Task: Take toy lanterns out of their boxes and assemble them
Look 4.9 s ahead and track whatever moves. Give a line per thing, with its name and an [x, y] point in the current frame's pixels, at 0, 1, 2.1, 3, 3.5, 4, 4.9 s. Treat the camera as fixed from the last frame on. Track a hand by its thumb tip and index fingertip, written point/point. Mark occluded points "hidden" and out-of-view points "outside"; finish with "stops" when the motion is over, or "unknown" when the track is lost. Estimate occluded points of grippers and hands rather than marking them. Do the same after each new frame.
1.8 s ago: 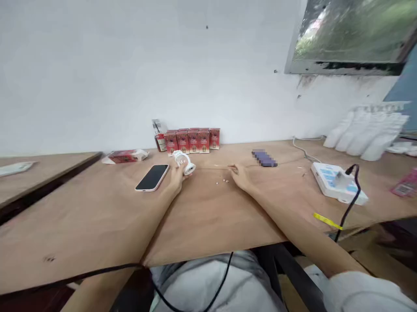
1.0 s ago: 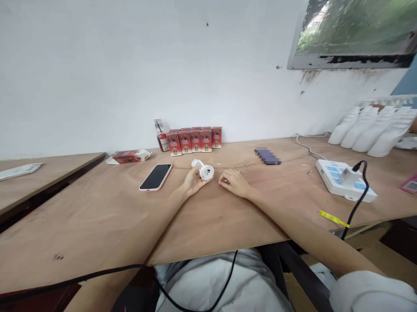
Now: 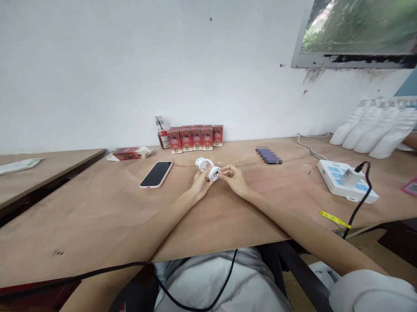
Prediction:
right hand: [217, 174]/[221, 173] [216, 172]/[221, 174] [223, 171]/[222, 172] [230, 179]/[225, 177] [227, 191]/[225, 189] [222, 176]/[221, 177] [216, 176]/[217, 173]

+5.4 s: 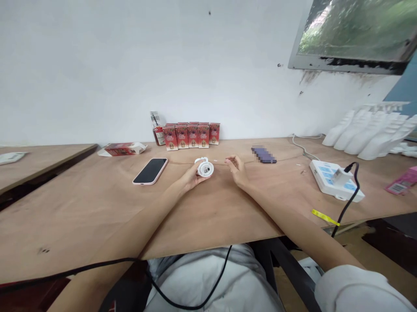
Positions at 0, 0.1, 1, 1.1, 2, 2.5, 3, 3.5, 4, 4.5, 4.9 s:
left hand: [204, 161]/[207, 164] [203, 161]/[206, 163] [201, 160]/[205, 163] [202, 161]/[206, 164] [209, 164]/[211, 168] [211, 165]/[212, 169] stops
right hand: [227, 161]/[226, 160] [230, 165]/[228, 162] [213, 173]/[214, 172] [211, 175]/[213, 173] [213, 174]/[211, 171] [215, 175]/[209, 176] [215, 174]/[210, 178] [214, 175]/[212, 176] stops

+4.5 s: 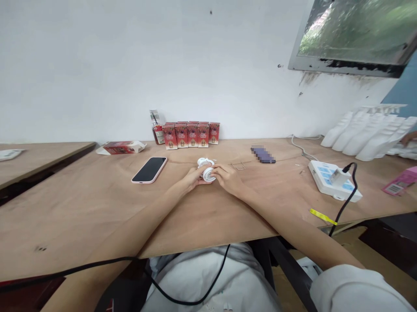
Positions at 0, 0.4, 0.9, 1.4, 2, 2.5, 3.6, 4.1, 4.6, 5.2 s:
white toy lantern: [207, 170] [207, 170] [207, 170] [207, 170] [206, 170] [206, 164] [197, 161] [197, 161] [197, 161] [194, 159]
left hand: [211, 165]/[211, 168] [212, 164]/[211, 168] [211, 165]/[211, 169] [212, 165]/[211, 169] [212, 165]/[209, 169] [213, 168]/[204, 164] unknown
right hand: [213, 173]/[210, 176] [213, 172]/[211, 175] [213, 172]/[211, 175] [211, 173]/[209, 170] [212, 177]/[207, 171] [214, 176]/[211, 176] [214, 162]/[215, 163] unknown

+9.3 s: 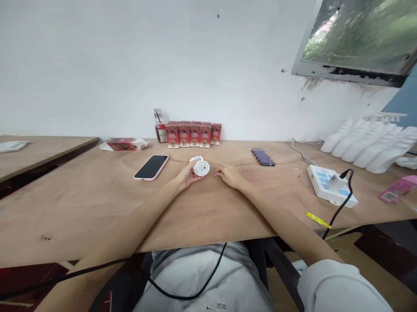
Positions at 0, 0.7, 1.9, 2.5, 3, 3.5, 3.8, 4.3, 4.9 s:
right hand: [217, 174]/[217, 174] [217, 173]/[216, 173] [218, 173]/[213, 173] [217, 174]/[211, 172] [215, 171]/[211, 168] [210, 175]/[204, 175] [208, 179]/[201, 178] [207, 179]/[206, 181] [207, 179]/[206, 181]

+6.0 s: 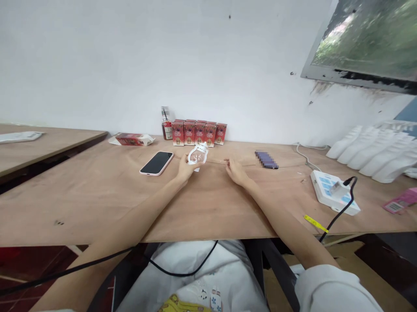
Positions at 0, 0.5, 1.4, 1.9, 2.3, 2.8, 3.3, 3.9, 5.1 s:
white toy lantern: [198, 157] [207, 162] [211, 164] stops
left hand: [205, 164]/[194, 156] [210, 171]/[200, 162] [211, 169]/[206, 167] [211, 168]/[208, 166] [212, 168]/[209, 166] [205, 160]/[207, 162] [209, 161]/[209, 163] [208, 161]/[208, 163] [208, 162]/[204, 163]
right hand: [227, 165]/[224, 161] [229, 157]/[227, 157] [233, 155]/[231, 155] [234, 155]/[232, 155] [233, 155]/[231, 155] [230, 158]/[224, 155] [227, 159]/[223, 160] [227, 161]/[223, 161] [225, 161]/[221, 163]

